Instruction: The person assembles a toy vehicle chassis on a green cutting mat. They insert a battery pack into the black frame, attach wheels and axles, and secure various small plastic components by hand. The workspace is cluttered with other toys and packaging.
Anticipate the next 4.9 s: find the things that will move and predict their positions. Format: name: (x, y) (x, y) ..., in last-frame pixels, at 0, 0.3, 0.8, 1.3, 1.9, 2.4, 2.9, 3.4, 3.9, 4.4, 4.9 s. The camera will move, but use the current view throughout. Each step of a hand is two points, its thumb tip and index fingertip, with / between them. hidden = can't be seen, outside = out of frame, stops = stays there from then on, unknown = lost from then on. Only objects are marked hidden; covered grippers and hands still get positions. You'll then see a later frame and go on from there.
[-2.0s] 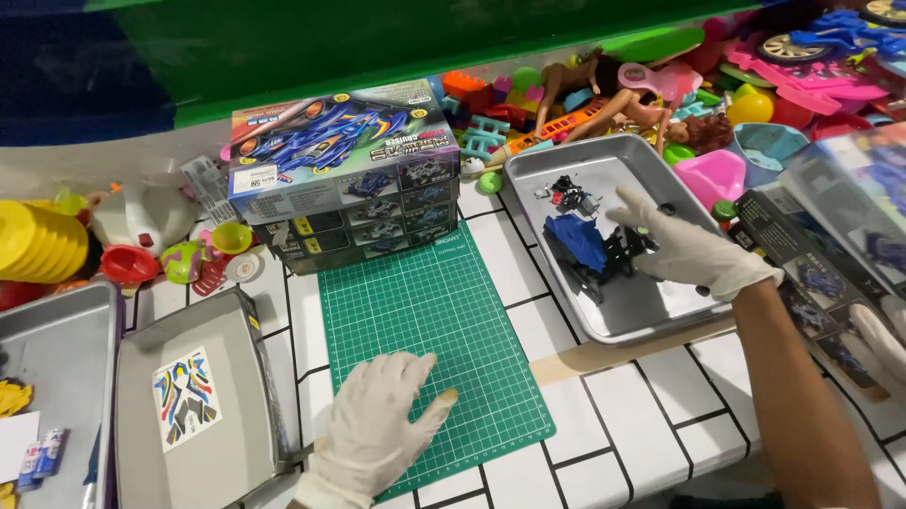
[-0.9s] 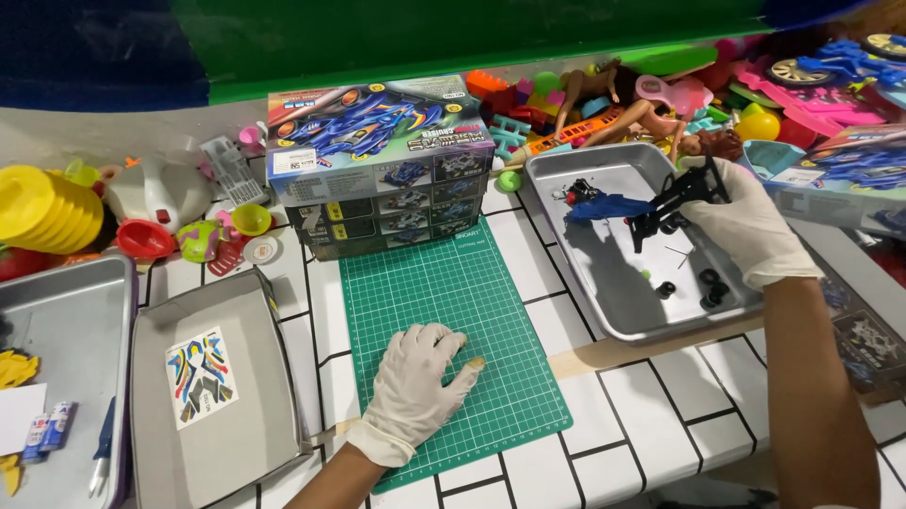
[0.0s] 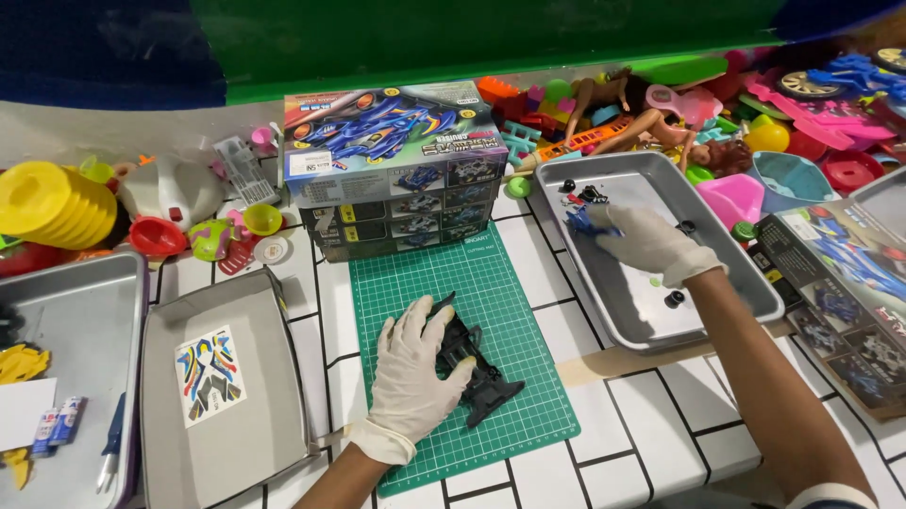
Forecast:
blue toy car body shell: (590, 222) (638, 271) stops
left hand: (469, 360)/(449, 310) (472, 360)/(446, 305) (467, 360)/(444, 309) (467, 361)/(445, 308) (461, 363)/(409, 306) (464, 361)/(414, 304) (464, 359)/(410, 293) (471, 371)/(416, 296) stops
right hand: (601, 239)/(584, 212) (644, 210)/(652, 212) (640, 196)/(636, 217) (579, 209)/(567, 209) (600, 178)/(594, 191) (610, 210)/(595, 202) (585, 238)/(573, 235) (594, 254)/(583, 244) (600, 262)/(591, 244) (602, 261)/(592, 249) (475, 307)/(460, 301)

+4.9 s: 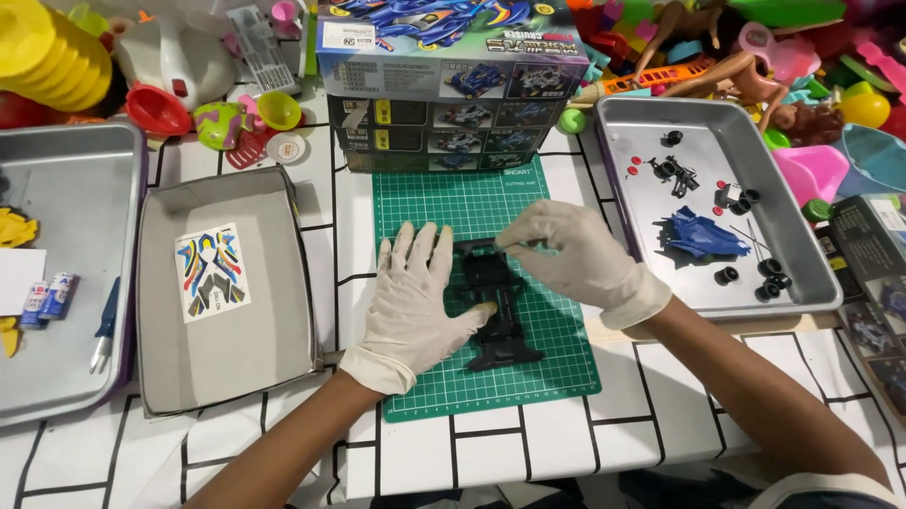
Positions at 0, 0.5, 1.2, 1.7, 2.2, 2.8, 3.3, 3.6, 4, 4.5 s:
small bent metal contact: (501, 249) (481, 266) hidden hidden (496, 267) stops
left hand: (495, 313)/(447, 233) (493, 311)/(449, 231) (492, 311)/(452, 229) (497, 312)/(452, 229) (498, 301)/(462, 212) (518, 333)/(445, 208) (516, 326)/(451, 209) (517, 333)/(453, 214) (516, 334)/(458, 213) (514, 334)/(465, 220)
right hand: (514, 247)/(500, 237) (485, 272)/(479, 249) (485, 274)/(479, 251) (499, 269)/(488, 257) (566, 222)/(575, 180) (682, 172)/(669, 176) (676, 179)/(677, 193) (599, 194)/(576, 184) (507, 266)/(479, 244) (509, 273)/(484, 254)

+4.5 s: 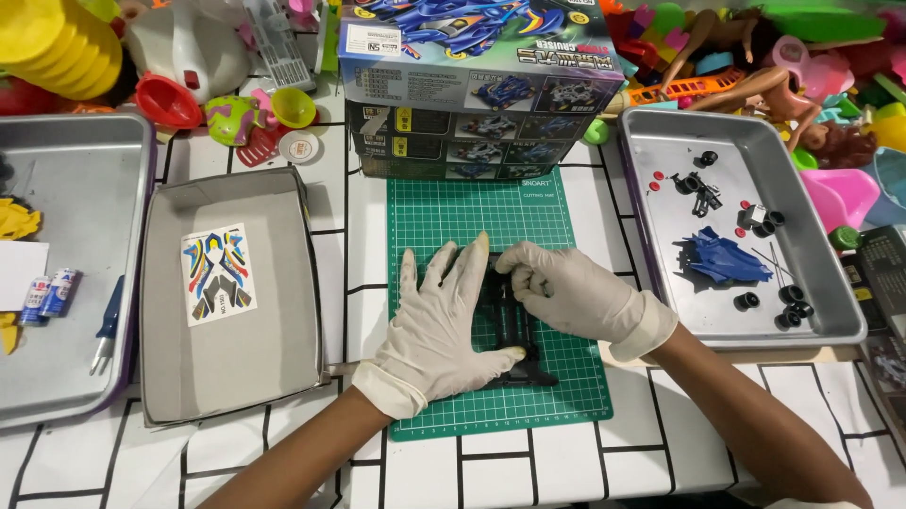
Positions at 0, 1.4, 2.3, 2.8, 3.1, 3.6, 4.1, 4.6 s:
left hand: (527, 355)/(485, 238) (535, 367)/(491, 236) (534, 368)/(493, 241) (534, 368)/(493, 241) (533, 364)/(493, 241) (542, 387)/(509, 242) (510, 335)/(464, 351) (506, 327)/(461, 349)
right hand: (525, 292)/(500, 270) (525, 312)/(513, 290) (540, 276)/(517, 263) (537, 280)/(513, 261) (541, 279)/(517, 260) (680, 311)/(671, 154) (774, 152)/(766, 146) (742, 190)/(727, 183)

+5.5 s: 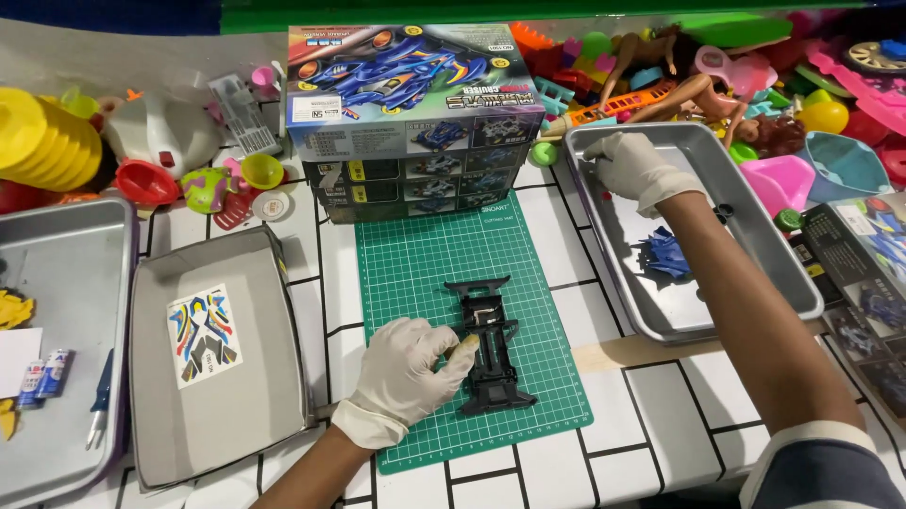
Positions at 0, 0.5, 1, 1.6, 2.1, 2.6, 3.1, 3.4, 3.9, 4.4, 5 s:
left hand: (473, 341)/(433, 367) (473, 339)/(444, 358) (481, 336)/(468, 321) (474, 336)/(474, 322) (474, 340)/(474, 325) (478, 343)/(476, 327) (477, 343)/(472, 334) (470, 339)/(467, 323) (477, 340)/(472, 334) (471, 311)/(476, 349) (462, 343)/(472, 321)
right hand: (609, 164)/(585, 155) (605, 161)/(596, 135) (488, 325)/(484, 283) (498, 318)/(497, 302) (485, 306)/(483, 289) (485, 313)/(487, 295) (486, 313)/(481, 295) (490, 310)/(481, 286) (485, 318)/(475, 290) (490, 325)/(488, 298) (489, 327)/(485, 304)

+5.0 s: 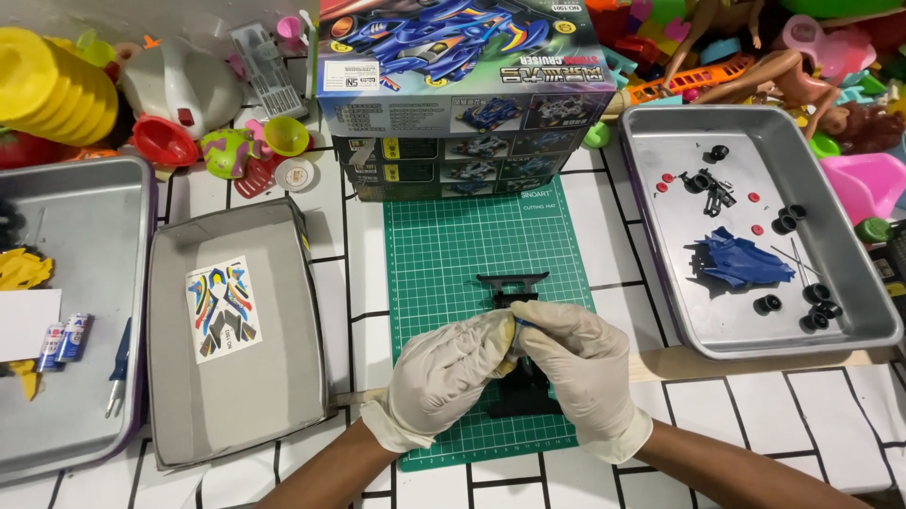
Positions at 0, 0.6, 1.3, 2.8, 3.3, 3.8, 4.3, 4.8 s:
small silver and blue motor: (518, 335) (509, 305) (504, 320) (515, 314) (522, 314) stops
black plastic clip: (719, 195) (719, 195) (719, 195) (719, 195) (719, 195) (723, 196) (727, 196) (774, 194)
left hand: (491, 345)/(502, 318) (494, 331)/(489, 302) (504, 330)/(508, 304) (523, 369)/(500, 273) (532, 361)/(495, 260) (532, 365)/(489, 264) (537, 388)/(491, 270) (535, 381)/(486, 267)
right hand: (525, 335)/(523, 308) (526, 313)/(513, 280) (515, 321)/(501, 305) (528, 340)/(513, 313) (615, 271)/(605, 238) (722, 217)/(716, 174) (707, 214)/(710, 169) (758, 204)/(774, 155)

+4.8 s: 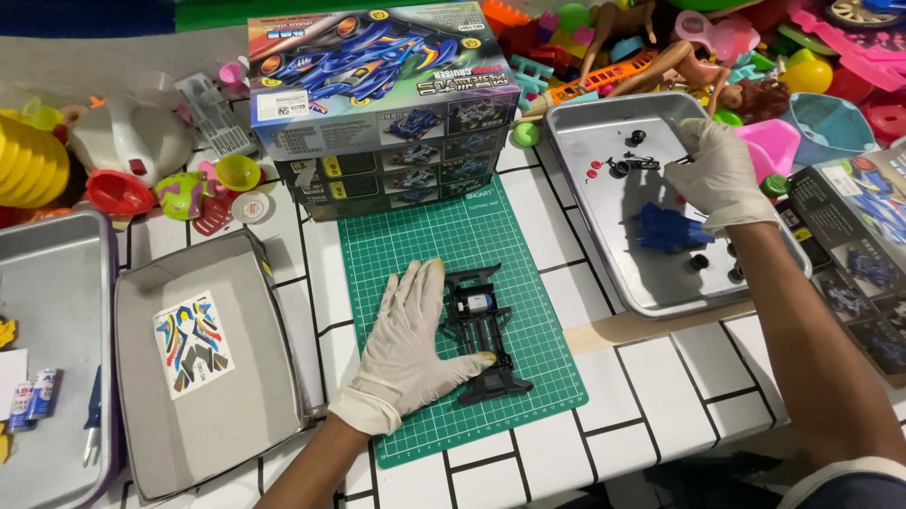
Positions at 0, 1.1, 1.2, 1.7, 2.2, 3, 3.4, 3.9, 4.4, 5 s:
black plastic clip: (682, 163) hidden hidden hidden (654, 170) stops
tiny metal pin with gear: hidden hidden hidden (650, 139) (481, 336) (487, 349) (480, 344) (485, 345) (481, 338) (481, 333)
left hand: (496, 360)/(436, 262) (491, 356)/(435, 262) (491, 355)/(438, 261) (490, 354)/(437, 261) (486, 341)/(473, 333) (477, 337)/(465, 355) (469, 338)/(476, 335) (481, 347)/(483, 332) (469, 336)/(474, 332) (477, 335)/(474, 325)
right hand: (674, 174)/(680, 130) (676, 142)/(661, 143) (671, 157)/(651, 152) (655, 141)/(653, 140) (484, 346)/(492, 332) (492, 354)/(499, 342) (489, 349)/(508, 335) (492, 353)/(514, 341) (492, 351)/(514, 333) (495, 341)/(520, 333)

